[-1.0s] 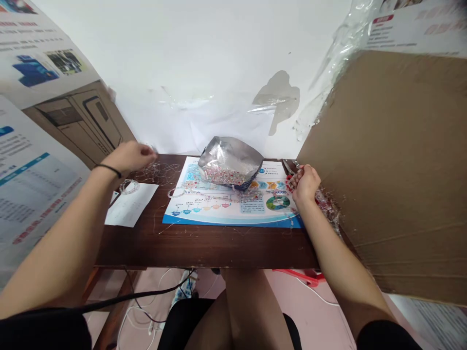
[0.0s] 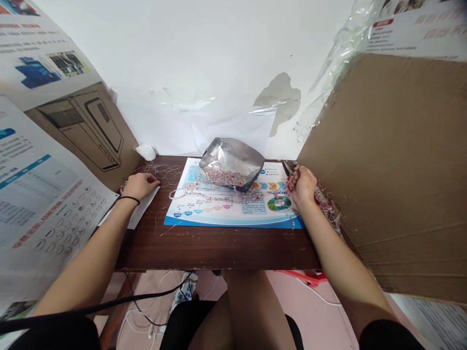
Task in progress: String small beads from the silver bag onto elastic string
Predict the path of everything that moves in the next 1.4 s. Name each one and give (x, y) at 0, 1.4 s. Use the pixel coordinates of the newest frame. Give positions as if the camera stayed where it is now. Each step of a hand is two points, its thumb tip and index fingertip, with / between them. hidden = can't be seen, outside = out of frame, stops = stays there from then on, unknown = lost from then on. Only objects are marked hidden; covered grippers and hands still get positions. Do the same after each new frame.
left hand: (159, 183)/(155, 184) (248, 225)/(246, 226)

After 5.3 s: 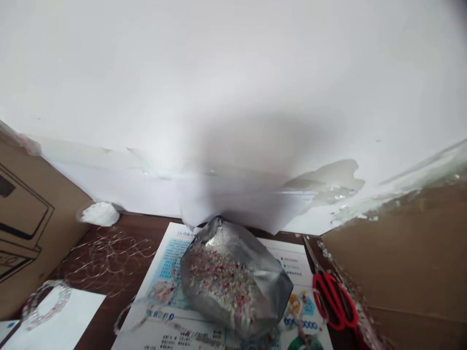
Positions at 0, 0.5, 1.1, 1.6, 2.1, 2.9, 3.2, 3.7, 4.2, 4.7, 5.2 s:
long beaded elastic strand: hidden (324, 336) hidden hidden (304, 327) (266, 226) (252, 239) (252, 259) (248, 273) (252, 277) (253, 234)

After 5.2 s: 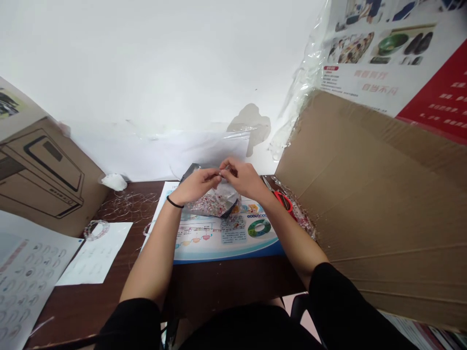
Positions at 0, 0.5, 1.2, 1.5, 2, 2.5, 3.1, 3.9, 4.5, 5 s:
long beaded elastic strand: (221, 177) (223, 172) (219, 176) (220, 177) (214, 166) (214, 163) (227, 173) (227, 180) (212, 166) (221, 174)
left hand: (222, 177)/(221, 184) (202, 151)/(203, 159) (221, 179)/(223, 180) (221, 179)/(222, 182) (209, 158)/(209, 167) (177, 140)/(179, 152) (208, 175)/(204, 183) (228, 191)/(228, 187) (198, 149)/(199, 161) (221, 181)/(226, 177)
right hand: (222, 171)/(220, 171) (236, 193)/(240, 196) (215, 166)/(214, 163) (219, 164)/(217, 161) (217, 170)/(218, 170) (236, 178)/(236, 177) (233, 152)/(233, 158) (219, 165)/(216, 159) (225, 185)/(230, 187) (216, 163)/(220, 170)

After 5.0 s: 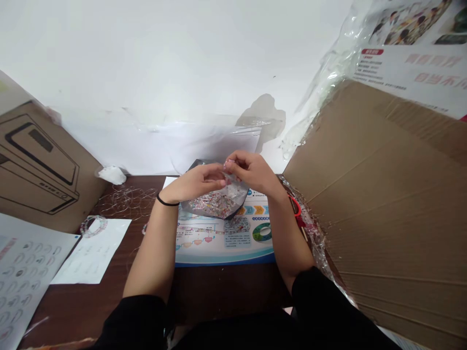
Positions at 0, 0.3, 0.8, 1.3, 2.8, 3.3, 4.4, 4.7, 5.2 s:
long beaded elastic strand: (229, 175) (233, 169) (230, 168) (217, 178) (230, 169) (231, 178) (231, 165) (236, 163) (233, 167)
left hand: (229, 184)/(233, 178) (229, 188)/(228, 194) (225, 167)/(224, 174) (220, 161)/(222, 163) (230, 192)/(226, 196) (219, 167)/(226, 163) unknown
right hand: (224, 163)/(228, 170) (231, 153)/(232, 159) (228, 160)/(230, 165) (219, 173)/(216, 174) (260, 140)/(238, 134) (243, 149)/(240, 126) (233, 149)/(226, 153) (247, 142)/(236, 146) (242, 145)/(232, 148)

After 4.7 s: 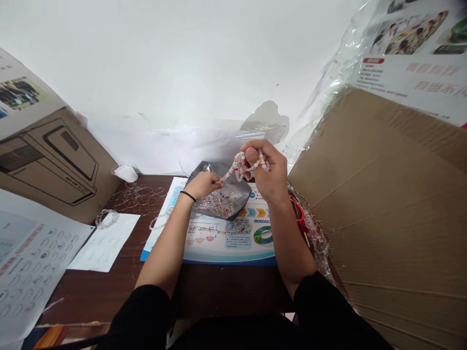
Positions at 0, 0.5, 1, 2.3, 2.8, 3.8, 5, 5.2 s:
long beaded elastic strand: (238, 165) (234, 169) (223, 163) (236, 162) (241, 164) (232, 171) (232, 178) (232, 178)
left hand: (224, 186)/(217, 192) (216, 163)/(222, 156) (217, 110)/(218, 113) (236, 139)/(246, 130) (217, 176)/(216, 178) (221, 143)/(211, 143) (224, 158)/(219, 164) (224, 157)/(220, 165)
right hand: (246, 145)/(237, 148) (242, 148)/(234, 151) (241, 149)/(237, 154) (231, 155)/(233, 166) (243, 145)/(235, 153) (230, 162)/(237, 173) (222, 171)/(226, 167) (222, 171)/(224, 167)

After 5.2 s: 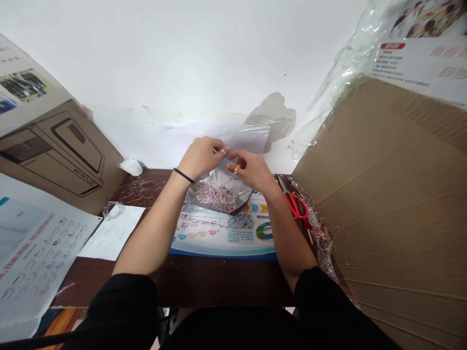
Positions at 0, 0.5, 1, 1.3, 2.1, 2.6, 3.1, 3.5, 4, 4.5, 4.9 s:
long beaded elastic strand: (235, 172) (238, 170) (244, 169) (244, 170) (235, 171) (231, 172) (233, 172) (236, 170) (237, 169) (232, 172) (232, 172)
left hand: (227, 150)/(223, 159) (224, 161)/(223, 166) (222, 196)/(225, 187) (230, 188)/(232, 190) (219, 158)/(222, 156) (222, 157)/(228, 154) (218, 167)/(224, 148) (230, 176)/(230, 177) (226, 166)/(229, 166) (218, 153)/(221, 151) (216, 157)/(221, 147)
right hand: (225, 165)/(228, 161) (230, 157)/(233, 165) (239, 145)/(236, 153) (236, 148)/(233, 155) (225, 157)/(229, 165) (220, 163)/(220, 162) (224, 160)/(221, 163) (225, 157)/(220, 158) (228, 154)/(223, 156) (222, 161)/(220, 160) (221, 159)/(219, 161)

